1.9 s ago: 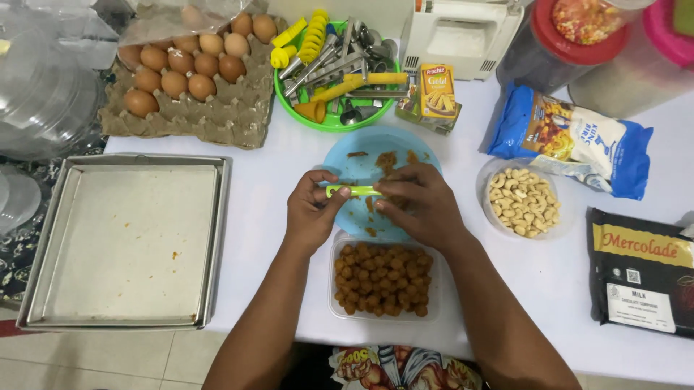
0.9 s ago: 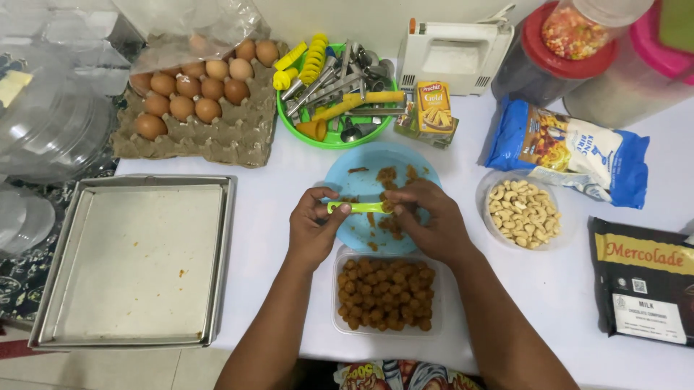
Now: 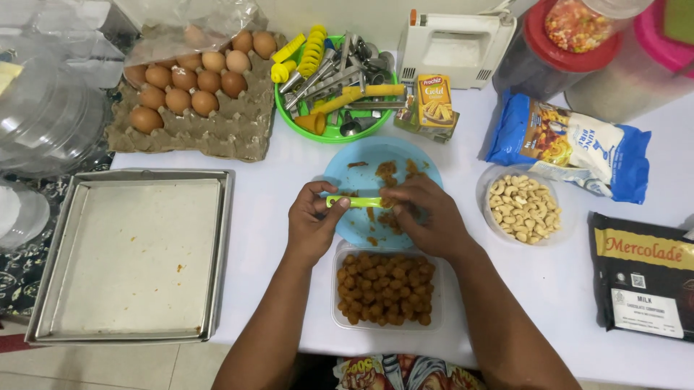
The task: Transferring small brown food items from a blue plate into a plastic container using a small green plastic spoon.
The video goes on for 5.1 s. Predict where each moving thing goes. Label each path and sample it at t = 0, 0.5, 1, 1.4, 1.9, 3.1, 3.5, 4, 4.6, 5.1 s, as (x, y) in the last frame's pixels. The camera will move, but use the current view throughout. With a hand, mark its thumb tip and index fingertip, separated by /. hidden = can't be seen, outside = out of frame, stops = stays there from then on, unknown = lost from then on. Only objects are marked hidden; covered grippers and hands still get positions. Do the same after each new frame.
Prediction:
right hand: (396, 208)/(385, 193) (394, 203)/(391, 194) (386, 209)/(386, 185) (380, 209)/(379, 195) (396, 203)/(393, 188) (382, 207)/(383, 191) (381, 213)/(383, 206) (384, 209)/(385, 202) (384, 213)/(385, 188) (394, 213)/(383, 191)

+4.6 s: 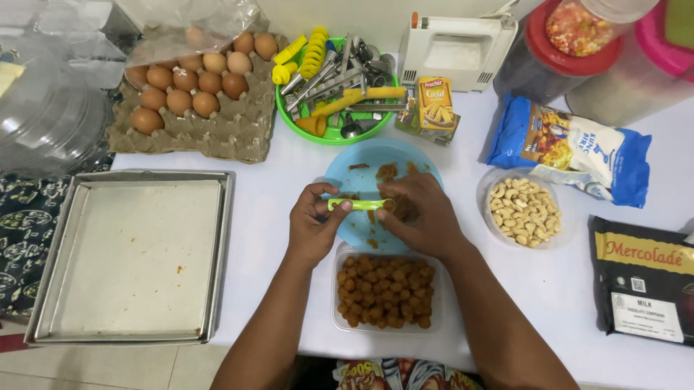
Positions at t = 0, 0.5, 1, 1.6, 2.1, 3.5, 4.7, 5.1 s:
right hand: (385, 217)/(385, 191) (395, 216)/(384, 194) (392, 207)/(391, 191) (389, 204)/(389, 191) (391, 206)/(391, 197) (397, 195)/(393, 183) (385, 210)/(390, 199) (387, 210)/(393, 191)

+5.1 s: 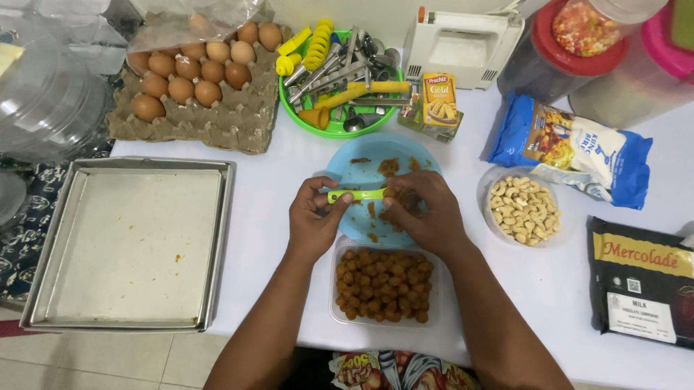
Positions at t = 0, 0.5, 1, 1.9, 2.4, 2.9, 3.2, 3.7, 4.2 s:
right hand: (388, 203)/(395, 184) (391, 205)/(390, 184) (386, 215)/(392, 188) (387, 212)/(390, 190) (388, 210)/(392, 191) (387, 211)/(388, 189) (384, 212)/(389, 191) (385, 215)/(389, 191) (418, 236)/(423, 221)

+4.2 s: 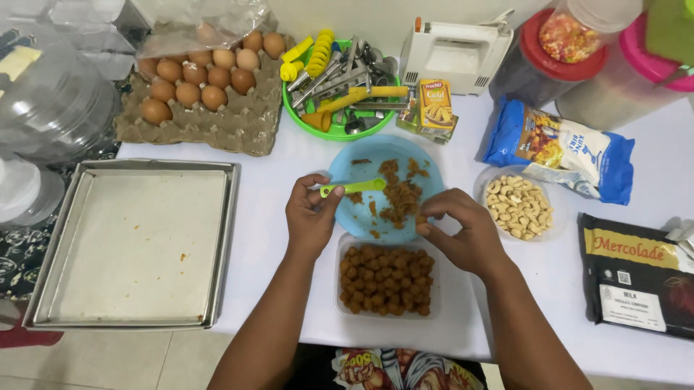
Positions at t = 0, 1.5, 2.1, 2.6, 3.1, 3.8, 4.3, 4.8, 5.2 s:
small green plastic spoon: (354, 187) (352, 178) (385, 178) (376, 178) (358, 183) (371, 179) (374, 186) (381, 191) (378, 200)
left hand: (341, 189)/(329, 181) (349, 191)/(343, 182) (367, 201)/(378, 198) (361, 194)/(373, 199) (351, 181)/(345, 170) (358, 190)/(362, 187) (363, 201)/(372, 197) (373, 198)/(378, 196) (376, 203)/(369, 187)
right hand: (419, 230)/(424, 215) (443, 217)/(447, 205) (459, 221)/(463, 213) (458, 221)/(461, 212) (460, 224)/(466, 213) (437, 192)/(440, 182) (447, 198)/(447, 185) (444, 197)/(446, 186) (440, 197)/(443, 185)

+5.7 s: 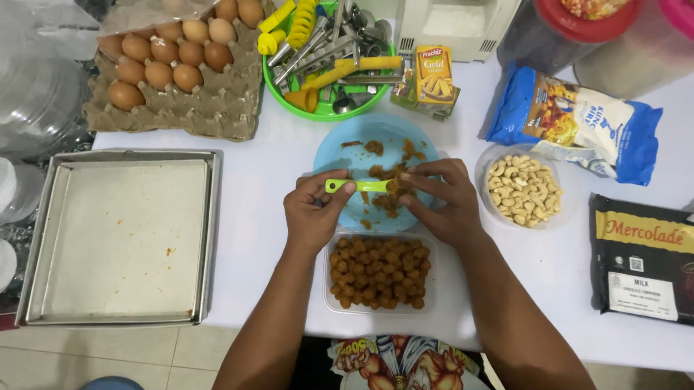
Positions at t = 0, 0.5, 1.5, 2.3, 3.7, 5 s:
right hand: (402, 199)/(404, 175) (393, 201)/(398, 174) (394, 198)/(399, 181) (392, 195)/(390, 177) (391, 196)/(399, 169) (390, 193)/(392, 176)

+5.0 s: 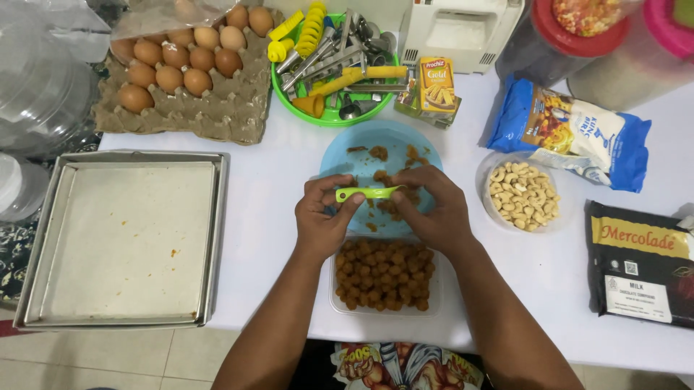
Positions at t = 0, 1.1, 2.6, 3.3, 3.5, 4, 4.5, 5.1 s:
small green plastic spoon: (368, 193) (362, 183) (351, 180) (364, 189) (363, 188) (360, 185) (364, 182) (366, 186)
left hand: (361, 198)/(351, 181) (350, 187)/(338, 172) (340, 183)/(325, 169) (355, 193)/(344, 178) (353, 191)/(340, 177) (350, 189)/(338, 174) (352, 186)/(339, 171) (357, 190)/(344, 175)
right hand: (395, 196)/(397, 180) (397, 201)/(398, 166) (395, 213)/(390, 181) (389, 208)/(390, 198) (395, 208)/(396, 202) (405, 199)/(404, 179) (405, 199)/(401, 170) (393, 195)/(397, 173)

